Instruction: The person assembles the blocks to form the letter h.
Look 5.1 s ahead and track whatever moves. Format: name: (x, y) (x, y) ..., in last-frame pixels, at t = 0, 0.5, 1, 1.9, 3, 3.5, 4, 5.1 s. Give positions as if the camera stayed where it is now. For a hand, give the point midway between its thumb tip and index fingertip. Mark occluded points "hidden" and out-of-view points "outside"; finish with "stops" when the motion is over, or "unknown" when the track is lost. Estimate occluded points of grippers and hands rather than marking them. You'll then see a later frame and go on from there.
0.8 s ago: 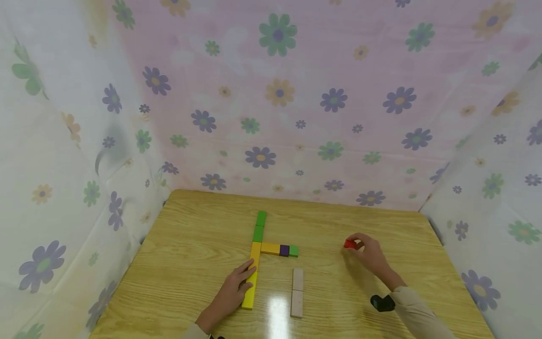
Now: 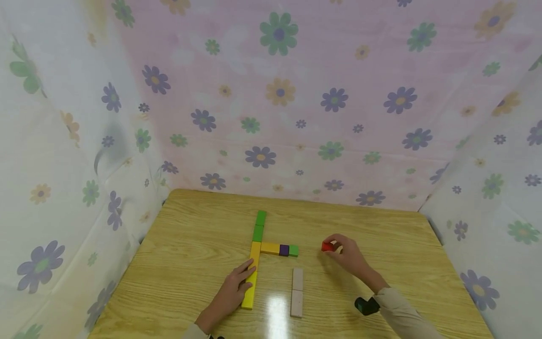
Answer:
small red cube block: (327, 247) (319, 248) (311, 252) (301, 260) (298, 263) (297, 262) stops
right hand: (329, 249) (322, 251) (313, 255) (303, 263) (302, 286) (302, 291) (300, 290) (298, 287)

